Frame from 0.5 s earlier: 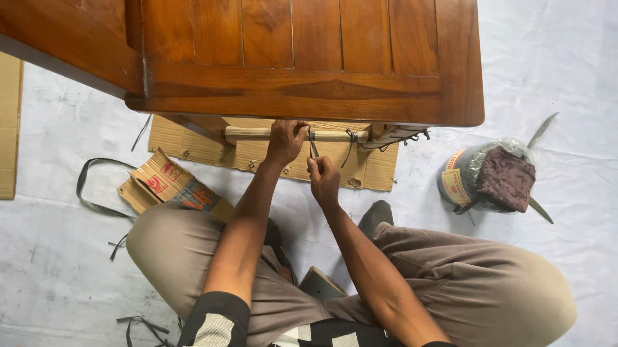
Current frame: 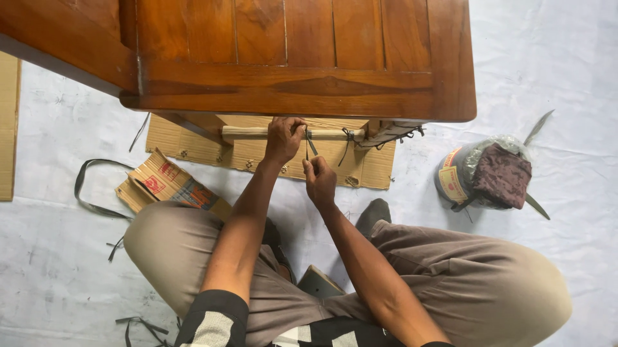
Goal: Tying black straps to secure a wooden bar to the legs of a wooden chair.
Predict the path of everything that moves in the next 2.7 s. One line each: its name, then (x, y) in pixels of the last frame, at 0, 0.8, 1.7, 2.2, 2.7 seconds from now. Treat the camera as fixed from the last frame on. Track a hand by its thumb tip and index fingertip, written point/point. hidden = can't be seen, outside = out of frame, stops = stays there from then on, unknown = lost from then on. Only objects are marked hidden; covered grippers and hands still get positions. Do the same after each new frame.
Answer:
short black tie strap: (309, 140) (307, 139) (328, 160) stops
folded cardboard piece with red and blue print: (174, 189) (174, 189) (174, 189) (195, 218) (202, 203)
left hand: (304, 129)/(305, 127) (304, 129)/(307, 124) (282, 201)/(279, 193) (241, 235)/(226, 234) (247, 229)/(243, 225)
right hand: (305, 161)/(306, 167) (318, 184)/(322, 186) (296, 204)/(298, 203) (264, 234)/(261, 224) (267, 212)/(263, 201)

